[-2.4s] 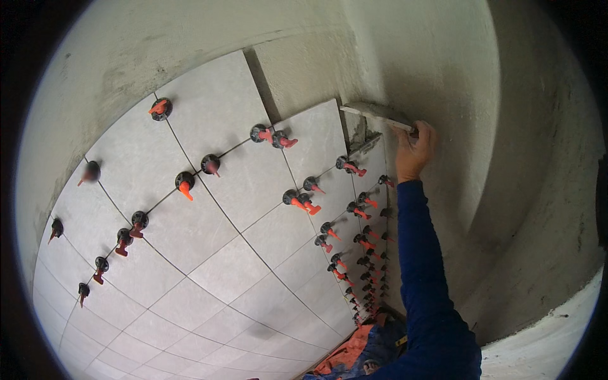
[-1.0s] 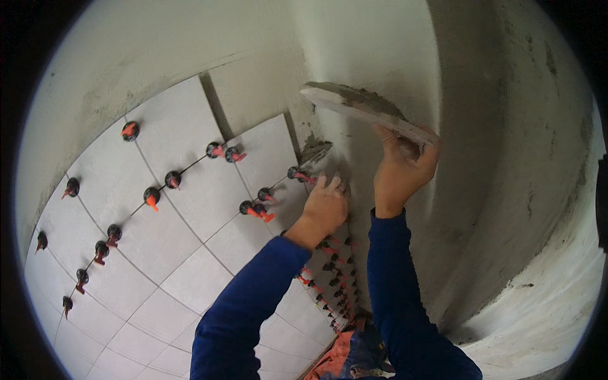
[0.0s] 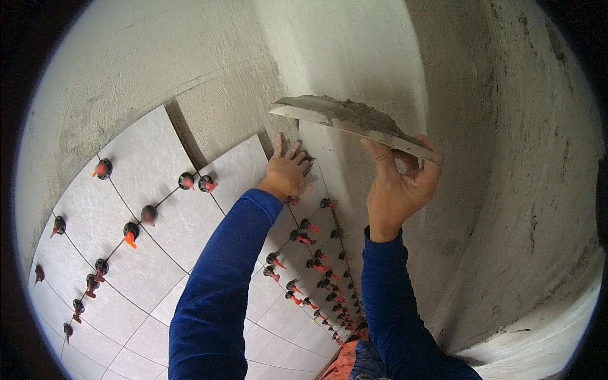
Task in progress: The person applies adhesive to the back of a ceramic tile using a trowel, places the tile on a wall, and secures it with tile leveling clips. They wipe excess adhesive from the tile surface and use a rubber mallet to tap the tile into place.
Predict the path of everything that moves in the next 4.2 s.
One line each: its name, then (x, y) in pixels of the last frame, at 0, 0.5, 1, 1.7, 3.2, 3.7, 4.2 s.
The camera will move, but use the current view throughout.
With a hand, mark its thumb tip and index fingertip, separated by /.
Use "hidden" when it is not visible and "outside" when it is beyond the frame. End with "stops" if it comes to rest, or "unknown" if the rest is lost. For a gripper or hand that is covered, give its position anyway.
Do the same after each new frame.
mortar-coated ceramic tile: (353, 122) (358, 127) (320, 213) outside outside outside outside
left hand: (311, 188)/(305, 162) (304, 163)/(306, 139) (209, 263)/(225, 236) outside outside outside outside
right hand: (371, 143)/(407, 138) (372, 146)/(407, 141) (345, 219)/(376, 203) outside/(244, 365) outside outside outside

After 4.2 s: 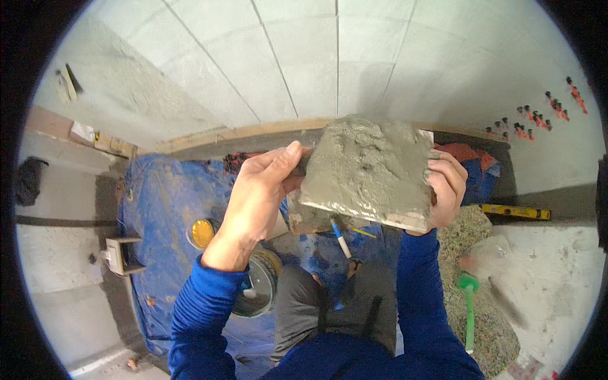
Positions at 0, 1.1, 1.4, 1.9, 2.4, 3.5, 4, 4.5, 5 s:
mortar-coated ceramic tile: (368, 173) (322, 197) (339, 193) (346, 189) (340, 189) (330, 196) (321, 198) (323, 203) (305, 200)
left hand: (295, 145)/(315, 156) (288, 198)/(296, 200) (293, 205)/(300, 206) (320, 205)/(315, 191) (258, 276)/(255, 274) (264, 274)/(263, 273) (248, 263)/(245, 261) (308, 209)/(317, 197) (291, 200)/(303, 190)
right hand: (408, 172)/(425, 174) (350, 197)/(346, 196) (362, 195)/(360, 193) (371, 196)/(368, 191) (366, 191)/(363, 187) (356, 196)/(352, 195) (349, 197)/(348, 199) (348, 215)/(346, 217) (294, 249)/(292, 244)

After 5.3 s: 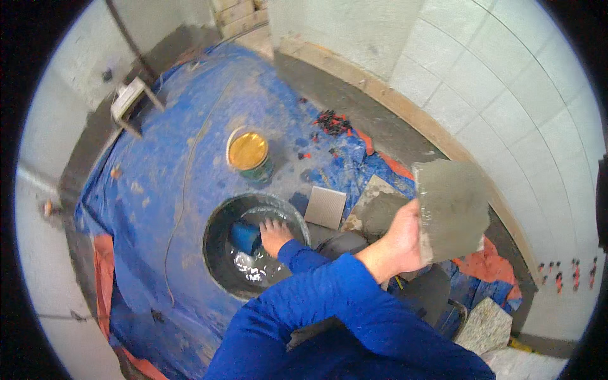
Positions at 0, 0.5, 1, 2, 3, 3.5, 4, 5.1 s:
mortar-coated ceramic tile: (451, 209) (419, 197) (405, 192) (361, 184) (374, 174) (385, 193) (399, 203) (407, 214)
trowel with blue and white handle: (395, 254) (395, 254) (395, 254) hidden hidden (405, 250) (464, 233) (456, 240)
left hand: (432, 193)/(464, 198) (389, 184)/(423, 185) (374, 183)/(408, 180) (333, 178)/(371, 171) (341, 171)/(365, 161) (370, 187)/(387, 182) (388, 191)/(409, 189) (392, 201)/(415, 201)
right hand: (267, 236)/(266, 226) (268, 251)/(269, 250) (266, 241)/(267, 241) (241, 238)/(252, 221) (382, 215)/(389, 205) (396, 260)/(401, 259) (452, 260)/(461, 245) (449, 269)/(453, 257)

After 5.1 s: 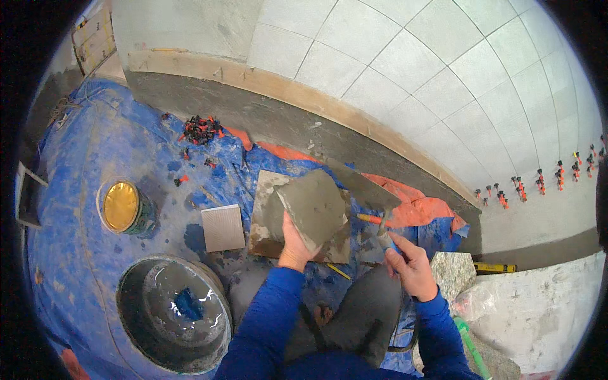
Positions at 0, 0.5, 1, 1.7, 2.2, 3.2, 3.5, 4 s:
mortar-coated ceramic tile: (312, 208) (296, 176) (291, 177) (339, 210) (310, 211) (304, 224) (299, 225) (283, 211)
trowel with blue and white handle: (383, 230) (339, 227) (335, 245) (386, 211) (380, 199) (354, 228) (353, 232) (354, 249)
left hand: (288, 201)/(315, 189) (264, 175)/(293, 156) (258, 180)/(280, 159) (316, 207)/(339, 192) (275, 201)/(300, 189) (275, 215)/(297, 205) (271, 214)/(290, 206) (265, 218)/(286, 207)
right hand: (385, 256)/(385, 239) (331, 241)/(342, 230) (330, 261)/(340, 251) (403, 242)/(397, 214) (387, 215)/(390, 203) (351, 245)/(354, 234) (351, 246)/(356, 237) (357, 266)/(357, 251)

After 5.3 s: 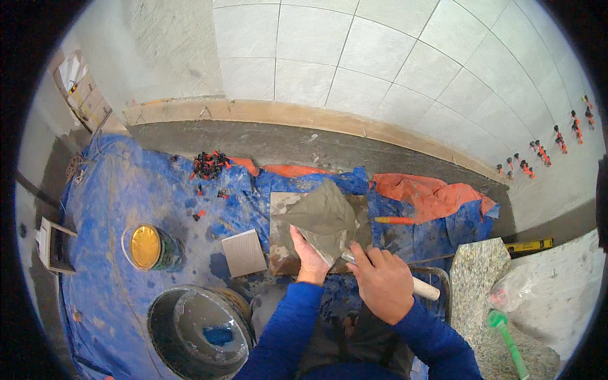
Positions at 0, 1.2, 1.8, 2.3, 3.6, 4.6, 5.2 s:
mortar-coated ceramic tile: (321, 217) (300, 224) (318, 236) (301, 222) (280, 214) (289, 218) (268, 218)
trowel with blue and white handle: (343, 250) (383, 217) (372, 229) (389, 239) (373, 211) (389, 210) (369, 231)
left hand: (290, 220)/(310, 198) (263, 217)/(284, 198) (284, 224)/(306, 211) (260, 221)/(279, 204) (247, 216)/(268, 193) (257, 217)/(276, 201) (239, 219)/(252, 203)
right hand: (353, 269)/(355, 246) (384, 239)/(388, 229) (374, 249)/(376, 238) (387, 257)/(391, 241) (382, 236)/(384, 222) (380, 232)/(384, 219) (369, 238)/(373, 235)

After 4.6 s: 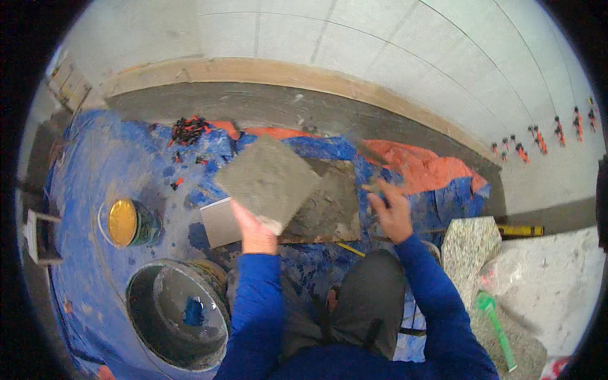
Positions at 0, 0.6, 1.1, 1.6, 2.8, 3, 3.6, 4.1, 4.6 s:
mortar-coated ceramic tile: (268, 182) (246, 182) (245, 183) (249, 180) (233, 171) (251, 173) (310, 198) (255, 181) (255, 186)
trowel with blue and white handle: (378, 177) (355, 199) (327, 194) (355, 189) (360, 196) (365, 167) (384, 196) (377, 186) (335, 205)
left hand: (233, 182)/(255, 163) (215, 184)/(230, 166) (209, 184)/(227, 165) (212, 183)/(230, 164) (202, 182)/(216, 156) (213, 182)/(228, 159) (268, 194)/(295, 176) (220, 184)/(238, 163) (220, 183)/(237, 165)
right hand: (368, 200)/(373, 186) (355, 206)/(360, 204) (323, 197)/(327, 203) (360, 197)/(355, 203) (367, 216)/(367, 195) (383, 202)/(382, 179) (405, 190)/(403, 195) (384, 189)/(390, 187) (336, 207)/(343, 207)

